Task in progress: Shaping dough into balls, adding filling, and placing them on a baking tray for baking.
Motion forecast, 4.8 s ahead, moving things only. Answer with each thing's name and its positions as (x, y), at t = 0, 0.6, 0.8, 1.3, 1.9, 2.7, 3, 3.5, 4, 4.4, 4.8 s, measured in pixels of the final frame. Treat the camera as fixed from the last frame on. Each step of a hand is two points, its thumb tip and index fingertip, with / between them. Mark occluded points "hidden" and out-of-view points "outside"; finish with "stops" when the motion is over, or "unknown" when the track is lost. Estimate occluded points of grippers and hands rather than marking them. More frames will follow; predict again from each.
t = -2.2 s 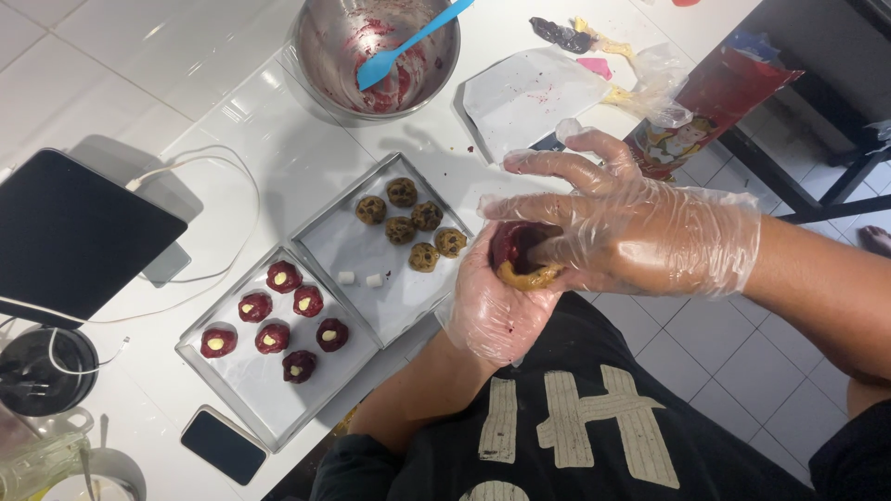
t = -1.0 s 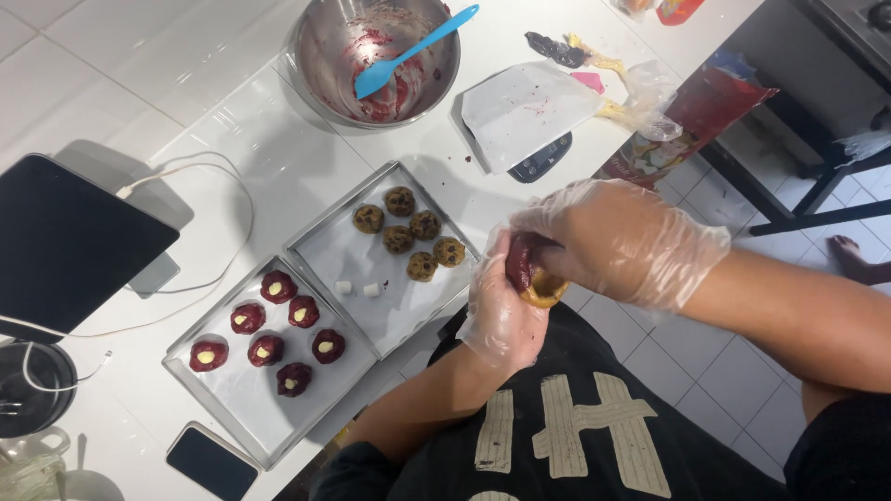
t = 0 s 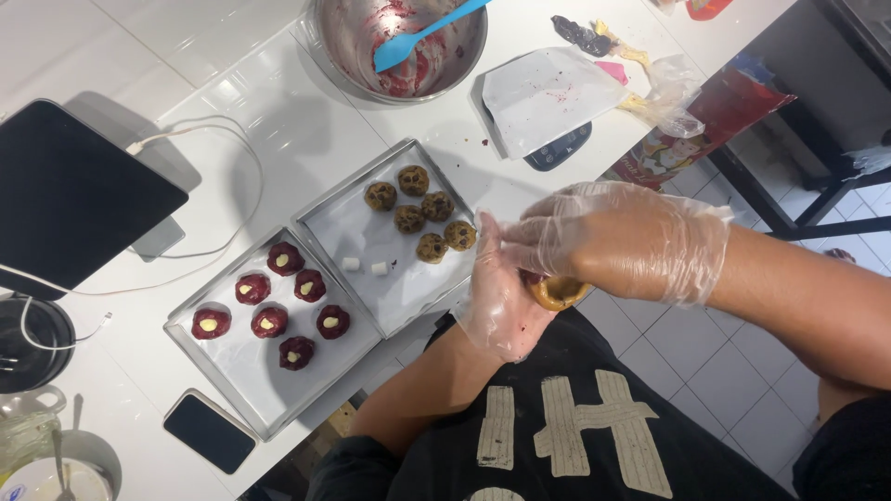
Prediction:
red and tan cookie dough ball: (554, 283) (555, 278) (550, 262) (548, 254) (549, 240) (535, 158) (526, 123) (544, 110) (617, 175) (628, 197) (640, 203)
dark chocolate piping bag: (581, 36) (581, 36) (581, 36) (581, 36) (581, 36) (590, 20) (561, 21) (680, 6) (714, 125) (714, 171) (708, 159)
left hand: (487, 209)/(552, 211) (506, 211)/(556, 210) (530, 215)/(561, 210) (531, 205)/(550, 194) (516, 207)/(545, 194) (518, 130)/(530, 110) (499, 104)/(511, 81) (523, 83)/(538, 65) (595, 137)/(631, 115) (600, 159)/(643, 140) (616, 159)/(656, 146)
right hand: (548, 247)/(530, 216) (578, 227)/(528, 203) (598, 235)/(590, 190) (557, 237)/(549, 211) (576, 241)/(562, 185) (598, 44)/(600, 31) (573, 35)/(572, 36) (670, 23)/(648, 30) (716, 150)/(703, 135) (686, 214)/(691, 182) (702, 201)/(707, 170)

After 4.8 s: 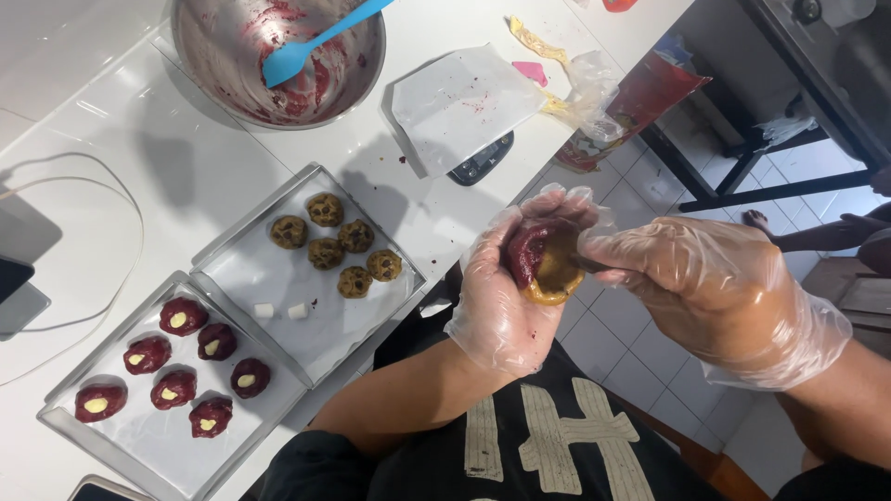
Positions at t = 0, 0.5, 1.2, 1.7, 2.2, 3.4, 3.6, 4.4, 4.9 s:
red and tan cookie dough ball: (546, 259) (549, 263) (546, 269) (544, 274) (545, 274) (529, 278) (525, 278) (450, 253) (369, 276)
dark chocolate piping bag: (590, 263) (570, 258) (570, 272) (547, 261) (548, 263) (540, 269) (540, 269) (750, 93) (552, 19)
left hand: (519, 211)/(557, 197) (528, 213)/(567, 197) (531, 217)/(565, 203) (518, 225)/(558, 209) (523, 228)/(559, 213) (514, 228)/(547, 215) (504, 231)/(542, 215) (422, 221)/(453, 204) (339, 265)/(336, 244)
right hand: (601, 273)/(602, 244) (582, 275)/(578, 253) (589, 266)/(584, 278) (584, 282)/(560, 259) (579, 294)/(556, 266) (564, 301)/(543, 271) (556, 304)/(530, 273) (791, 55)/(779, 35) outside

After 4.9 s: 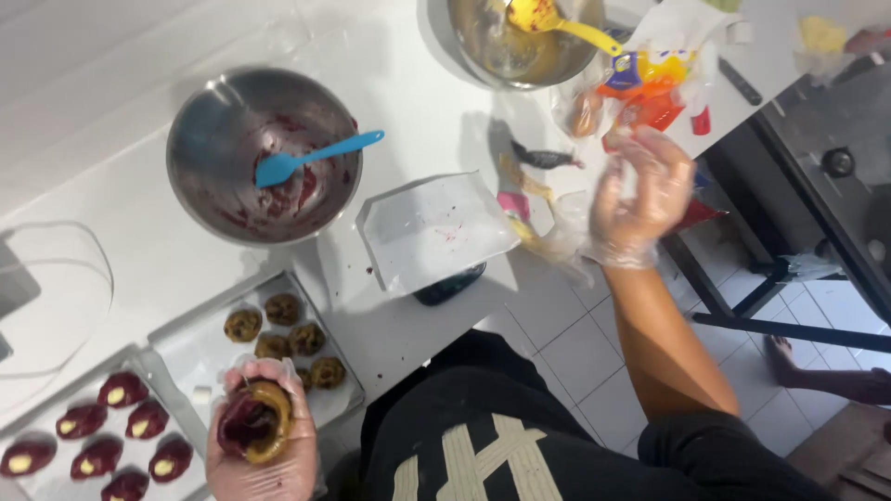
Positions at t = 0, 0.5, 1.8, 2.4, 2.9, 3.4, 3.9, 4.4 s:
red and tan cookie dough ball: (255, 422) (202, 496) outside outside outside outside outside (295, 402)
white marshmallow: (232, 391) (232, 391) (232, 391) outside outside outside outside (293, 398)
thin tan filling piping bag: (530, 185) (521, 165) hidden hidden (562, 185) stops
left hand: (225, 409)/(230, 383) outside/(158, 494) outside outside outside outside outside (275, 364)/(297, 351)
right hand: (610, 157)/(609, 139) (530, 177)/(529, 168) (391, 241)/(382, 231) (224, 394)/(233, 389) outside outside outside (529, 217)/(524, 222)

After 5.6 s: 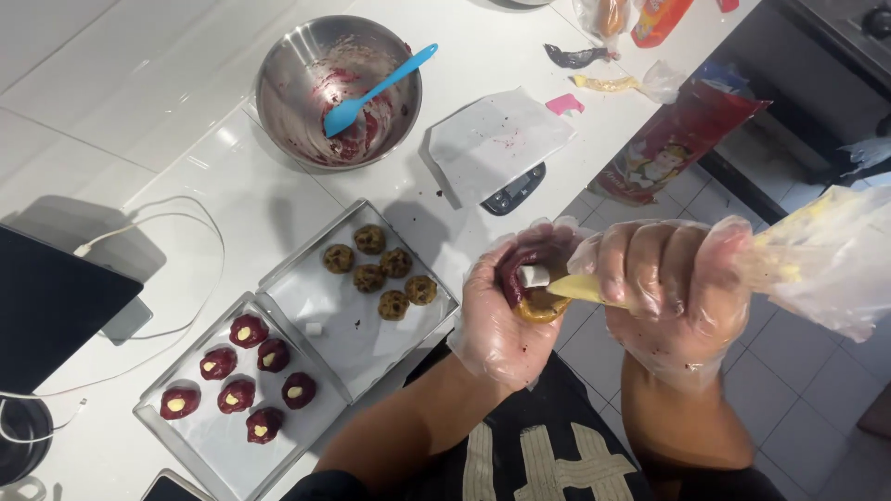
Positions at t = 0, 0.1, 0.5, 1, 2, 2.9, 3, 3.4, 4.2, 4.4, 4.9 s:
red and tan cookie dough ball: (533, 281) (530, 288) (522, 325) (518, 332) (507, 321) (519, 132) (517, 126) (529, 109) (566, 152) (568, 166) (565, 181)
dark chocolate piping bag: (575, 57) (575, 57) (575, 57) (575, 57) (575, 57) (575, 57) (575, 57) (563, 66) (657, 107) (650, 132) (619, 150)
white marshmallow: (535, 276) (529, 284) (517, 322) (516, 328) (501, 316) (527, 97) (524, 91) (527, 89) (562, 141) (566, 157) (565, 173)
large yellow cream piping bag: (696, 271) (689, 284) (646, 349) (640, 359) (679, 286) (542, 37) (516, 42) stops
left hand: (515, 240)/(547, 230) (510, 248)/(544, 237) (498, 286)/(531, 271) (496, 290)/(530, 276) (490, 274)/(521, 271) (489, 110)/(502, 97) (491, 102)/(503, 92) (501, 89)/(515, 71) (545, 120)/(569, 103) (555, 132)/(575, 117) (552, 146)/(575, 133)
right hand: (734, 228)/(679, 309) (726, 243)/(673, 325) (642, 313)/(623, 382) (628, 329)/(623, 387) (738, 217)/(690, 317) (533, 57)/(530, 62) (552, 68)/(551, 65) (569, 77)/(577, 76) (618, 141)/(624, 106) (609, 160)/(617, 137) (610, 180)/(604, 156)

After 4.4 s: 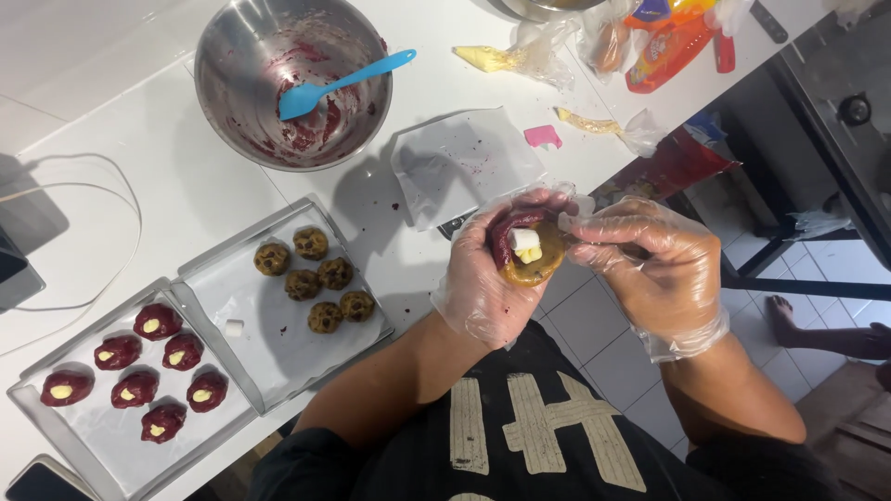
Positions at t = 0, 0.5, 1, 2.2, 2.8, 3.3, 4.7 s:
red and tan cookie dough ball: (526, 245) (520, 263) (519, 263) (513, 266) (493, 233) (508, 201) (541, 231)
dark chocolate piping bag: (613, 245) (578, 260) (550, 270) (586, 268) (686, 110) (570, 112) (570, 112)
white marshmallow: (525, 239) (520, 258) (521, 258) (507, 259) (487, 230) (500, 199) (538, 230)
left hand: (521, 203)/(543, 197) (514, 220)/(539, 217) (520, 217)/(544, 215) (505, 223)/(529, 218) (475, 193)/(503, 186) (472, 156)/(516, 136) (523, 172)/(551, 186)
right hand: (568, 253)/(580, 235) (562, 283)/(562, 257) (548, 291)/(537, 267) (557, 300)/(530, 266) (688, 99)/(661, 83) (550, 247)/(582, 96) (502, 256)/(525, 208)

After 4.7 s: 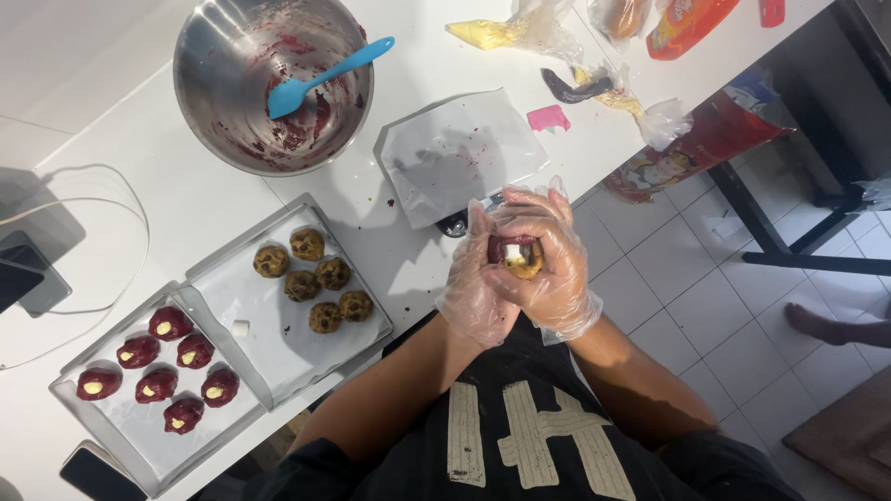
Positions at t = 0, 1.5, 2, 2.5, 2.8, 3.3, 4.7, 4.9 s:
red and tan cookie dough ball: (515, 253) (508, 275) (516, 272) (511, 270) (511, 270) (510, 284) (514, 344) (506, 379)
white marshmallow: (512, 252) (510, 270) (517, 271) hidden hidden hidden hidden hidden
left hand: (493, 190)/(526, 204) (473, 226)/(494, 239) (447, 232)/(484, 243) (463, 222)/(510, 235) (469, 219)/(523, 234) (512, 247)/(513, 240) (436, 267)/(535, 270) (440, 281)/(512, 278)
right hand: (474, 281)/(499, 227) (490, 260)/(492, 267) (473, 324)/(515, 216) (468, 300)/(483, 224) (492, 321)/(504, 228) (512, 286)/(518, 259) (465, 347)/(468, 319) (444, 373)/(451, 338)

